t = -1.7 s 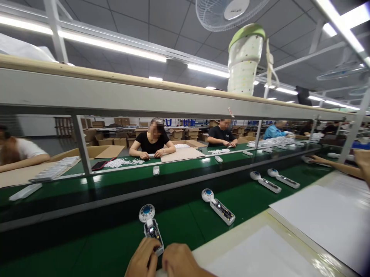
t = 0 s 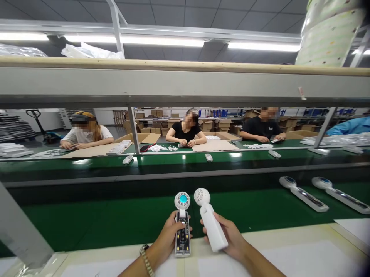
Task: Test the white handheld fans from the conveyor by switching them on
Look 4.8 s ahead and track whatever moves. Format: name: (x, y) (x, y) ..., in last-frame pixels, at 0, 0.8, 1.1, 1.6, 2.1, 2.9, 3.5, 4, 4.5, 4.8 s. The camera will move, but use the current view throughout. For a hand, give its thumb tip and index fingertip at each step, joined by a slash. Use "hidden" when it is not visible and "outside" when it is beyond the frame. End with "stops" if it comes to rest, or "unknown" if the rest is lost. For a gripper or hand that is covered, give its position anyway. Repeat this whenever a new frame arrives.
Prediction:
white handheld fan: (183, 225) (184, 227) (184, 226) (185, 225) (185, 226) (186, 229) (185, 229) (185, 229) (178, 241) (166, 228)
white handheld fan: (210, 221) (213, 218) (214, 218) (214, 219) (212, 221) (210, 223) (209, 223) (209, 223) (222, 237) (233, 213)
left hand: (186, 224)/(185, 214) (187, 226)/(187, 215) (189, 225)/(186, 214) (190, 225)/(188, 215) (191, 227)/(188, 216) (190, 239)/(187, 218) (188, 240)/(187, 218) (189, 239)/(188, 217) (180, 211)/(189, 223) (164, 199)/(172, 212)
right hand: (213, 211)/(205, 214) (211, 216)/(209, 210) (211, 216)/(209, 210) (211, 216)/(207, 211) (210, 219)/(208, 210) (210, 225)/(209, 210) (209, 225)/(208, 210) (209, 225)/(209, 210) (221, 209)/(213, 233) (228, 194)/(224, 207)

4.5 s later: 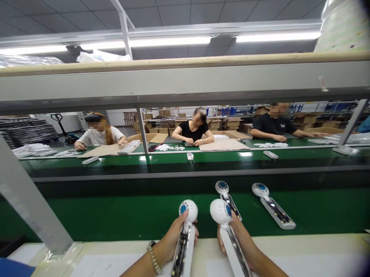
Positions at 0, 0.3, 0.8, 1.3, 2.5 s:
white handheld fan: (185, 239) (173, 226) (144, 213) stops
white handheld fan: (230, 239) (242, 214) (232, 212) stops
white handheld fan: (228, 199) (228, 199) (228, 199) (214, 213) (186, 243)
white handheld fan: (273, 205) (273, 205) (266, 206) (287, 238) (233, 233)
left hand: (187, 209)/(196, 222) (172, 197)/(180, 210) (194, 202)/(189, 210) (206, 201)/(205, 204) (190, 242)/(189, 223)
right hand: (229, 210)/(220, 233) (237, 194)/(233, 207) (246, 199)/(250, 203) (243, 205)/(242, 210) (231, 225)/(230, 212)

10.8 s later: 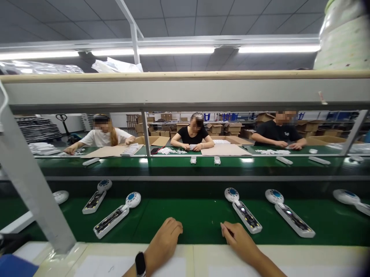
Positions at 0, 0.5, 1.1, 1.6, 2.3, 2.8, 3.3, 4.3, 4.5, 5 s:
white handheld fan: (243, 210) (243, 210) (243, 210) (243, 210) (243, 210) (181, 211) (184, 220) (191, 238) stops
white handheld fan: (290, 213) (290, 213) (290, 213) (290, 213) (232, 210) (223, 210) (256, 252) (220, 243) (224, 244) (225, 247)
left hand: (175, 231)/(184, 237) (175, 233)/(184, 237) (178, 232)/(185, 227) (173, 231)/(183, 230) (173, 230)/(179, 234) (178, 223)/(179, 216) unknown
right hand: (221, 224)/(226, 239) (220, 226)/(225, 239) (225, 221)/(227, 235) (229, 218)/(223, 221) (232, 218)/(231, 227) (223, 217)/(230, 205) (221, 230)/(219, 221) (218, 232)/(217, 220) stops

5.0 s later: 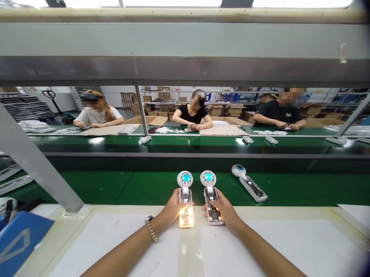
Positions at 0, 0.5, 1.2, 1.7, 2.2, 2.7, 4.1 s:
white handheld fan: (186, 200) (185, 200) (185, 202) (187, 203) (186, 203) (166, 196) (107, 182)
white handheld fan: (212, 199) (210, 199) (210, 200) (211, 202) (209, 205) (227, 203) (152, 179)
white handheld fan: (249, 183) (249, 183) (249, 183) (249, 183) (249, 183) (249, 183) (163, 177)
left hand: (191, 203)/(187, 192) (191, 203)/(187, 192) (192, 210)/(188, 193) (193, 211)/(189, 194) (192, 211)/(188, 193) (168, 177)/(171, 184) (173, 188)/(170, 184)
right hand: (210, 198)/(210, 189) (209, 198)/(210, 189) (211, 203)/(211, 188) (211, 206)/(211, 188) (210, 209)/(208, 190) (229, 182)/(220, 191) (202, 208)/(199, 198)

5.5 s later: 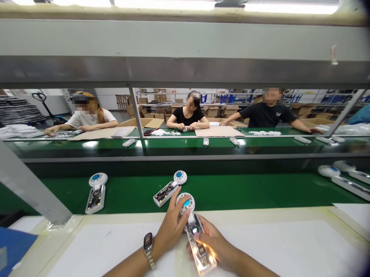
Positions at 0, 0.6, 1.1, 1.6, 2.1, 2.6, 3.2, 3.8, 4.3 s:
white handheld fan: (197, 235) (196, 233) (196, 234) (196, 234) (195, 234) (200, 207) (185, 183) (172, 187) (172, 187)
left hand: (187, 209)/(189, 197) (188, 208)/(191, 196) (188, 209)/(190, 196) (188, 209)/(190, 196) (188, 209)/(190, 196) (188, 210)/(183, 192) (190, 218)/(189, 200) (192, 224)/(197, 214) (188, 223)/(195, 217)
right hand: (193, 236)/(189, 220) (192, 233)/(189, 218) (195, 243)/(189, 218) (194, 242)/(188, 218) (195, 242)/(188, 219) (213, 205)/(204, 197) (196, 192)/(195, 196) (201, 192)/(202, 205) (202, 192)/(204, 205)

